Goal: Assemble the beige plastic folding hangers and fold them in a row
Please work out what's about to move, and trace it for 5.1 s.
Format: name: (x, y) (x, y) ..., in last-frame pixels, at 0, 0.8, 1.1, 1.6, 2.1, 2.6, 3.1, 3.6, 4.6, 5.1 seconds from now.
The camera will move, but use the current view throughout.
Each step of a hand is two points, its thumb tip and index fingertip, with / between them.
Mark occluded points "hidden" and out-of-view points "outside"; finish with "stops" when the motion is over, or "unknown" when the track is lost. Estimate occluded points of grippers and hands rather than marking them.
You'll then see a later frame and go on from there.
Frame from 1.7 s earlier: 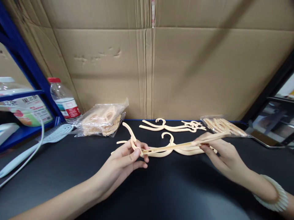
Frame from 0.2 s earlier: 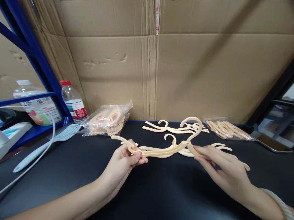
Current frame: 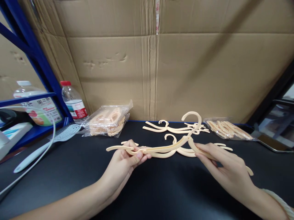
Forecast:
beige plastic folding hanger: (188, 139) (178, 148) (179, 152) (178, 151) (178, 148) stops
beige curved hanger end piece: (125, 149) (128, 167) (129, 157) (130, 152) (131, 150) stops
left hand: (149, 151)/(138, 154) (164, 214)/(184, 196) (164, 212)/(179, 190) (164, 205)/(176, 178) (164, 200)/(173, 175) (163, 199)/(173, 175) (162, 196)/(173, 174) (161, 195)/(173, 174) (163, 198)/(174, 178) (163, 194)/(173, 180)
right hand: (200, 154)/(194, 146) (195, 159)/(190, 161) (196, 159)/(193, 162) (191, 163)/(187, 142) unknown

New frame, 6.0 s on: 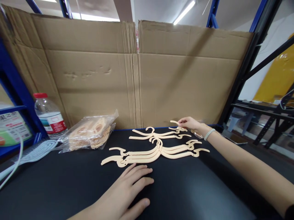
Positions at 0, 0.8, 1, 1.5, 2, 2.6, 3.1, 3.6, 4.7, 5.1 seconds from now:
beige plastic folding hanger: (153, 135) (153, 135) (153, 135) (152, 134) (160, 131) (165, 146) (165, 146) (165, 146) (162, 137) (165, 136)
beige curved hanger end piece: (178, 123) (138, 160) (137, 160) (125, 154) (107, 148) (114, 148) (116, 149) (117, 149) (107, 157) (115, 153)
left hand: (147, 199)/(156, 185) (146, 172)/(143, 176) (146, 171)/(143, 176) (139, 161)/(134, 166) (124, 148)/(123, 149) (125, 155)/(121, 156) (127, 156)/(122, 159) (128, 157)/(123, 161) (128, 157)/(121, 160) (142, 187)/(145, 177)
right hand: (177, 125)/(177, 127) (147, 142)/(147, 139) (161, 131)/(160, 131) (164, 136)/(164, 138) (176, 139)/(172, 137) (181, 149)/(176, 148) (181, 149)/(176, 148) (181, 149)/(175, 148) (179, 153)/(173, 149) (179, 151)/(174, 149)

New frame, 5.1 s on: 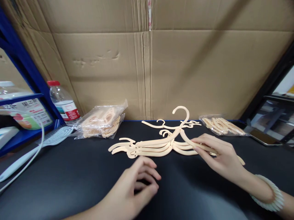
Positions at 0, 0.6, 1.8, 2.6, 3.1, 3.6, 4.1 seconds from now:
beige plastic folding hanger: (180, 130) (173, 143) (173, 147) stops
left hand: (154, 183)/(157, 173) (155, 209)/(167, 179) (158, 205)/(168, 176) (156, 199)/(166, 174) (155, 198)/(167, 174) (157, 199)/(168, 179) (156, 190)/(167, 180)
right hand: (195, 148)/(190, 145) (192, 156)/(189, 158) (193, 153)/(184, 141) (191, 151)/(184, 140) (192, 151)/(184, 140) (194, 147)/(185, 137) (194, 118)/(191, 118)

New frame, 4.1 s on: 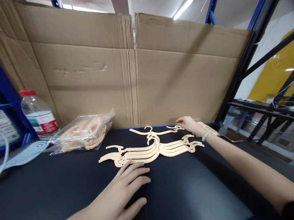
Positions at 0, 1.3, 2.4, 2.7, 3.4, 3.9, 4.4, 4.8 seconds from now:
beige plastic folding hanger: (151, 133) (151, 133) (151, 133) (150, 132) (167, 136) (170, 145) (169, 148) (170, 149)
beige curved hanger end piece: (176, 127) (169, 121) (125, 160) (116, 155) (110, 148) (113, 149) (112, 154) (113, 153)
left hand: (143, 198)/(152, 185) (143, 198)/(153, 188) (140, 172)/(139, 171) (131, 163)/(131, 161) (125, 153)/(123, 155) (126, 154)/(124, 160) (127, 159)/(123, 166) (126, 159)/(123, 165)
right hand: (178, 124)/(176, 124) (166, 120)/(166, 121) (161, 132)/(158, 131) (160, 133)/(160, 135) (178, 144)/(175, 142) (180, 147)/(177, 147) (179, 150)/(174, 151) (179, 149)/(176, 152)

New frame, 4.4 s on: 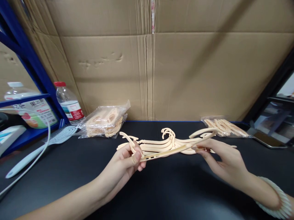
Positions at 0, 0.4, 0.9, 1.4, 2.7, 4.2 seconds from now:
beige plastic folding hanger: (191, 144) (193, 145) (188, 147) (184, 135) (176, 142) (169, 135)
beige curved hanger end piece: (131, 143) (132, 143) (128, 143) (121, 147) (130, 146) (128, 139)
left hand: (145, 150)/(140, 157) (144, 150)/(140, 156) (145, 152)/(137, 155) (142, 148)/(137, 151) (167, 218)/(169, 175) (158, 186)/(164, 160)
right hand: (201, 148)/(196, 148) (202, 147)/(198, 149) (200, 152)/(193, 150) (197, 151)/(191, 144) (192, 155)/(187, 155) (186, 143)/(178, 137)

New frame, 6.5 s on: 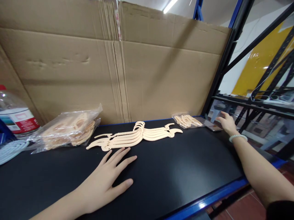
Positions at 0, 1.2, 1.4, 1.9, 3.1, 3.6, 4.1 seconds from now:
beige plastic folding hanger: (142, 134) (142, 134) (142, 134) (142, 134) (142, 134) (142, 134) (148, 120)
left hand: (132, 178)/(137, 158) (121, 159)/(122, 146) (120, 158)/(122, 146) (121, 158)/(122, 146) (123, 164)/(131, 160) (125, 167)/(133, 159) (122, 157)/(125, 152)
right hand: (216, 115)/(216, 113) (164, 136)/(164, 137) (164, 136)/(164, 137) (164, 137)/(164, 137) (164, 138)/(163, 136) (164, 137)/(165, 139) (167, 129)/(168, 130)

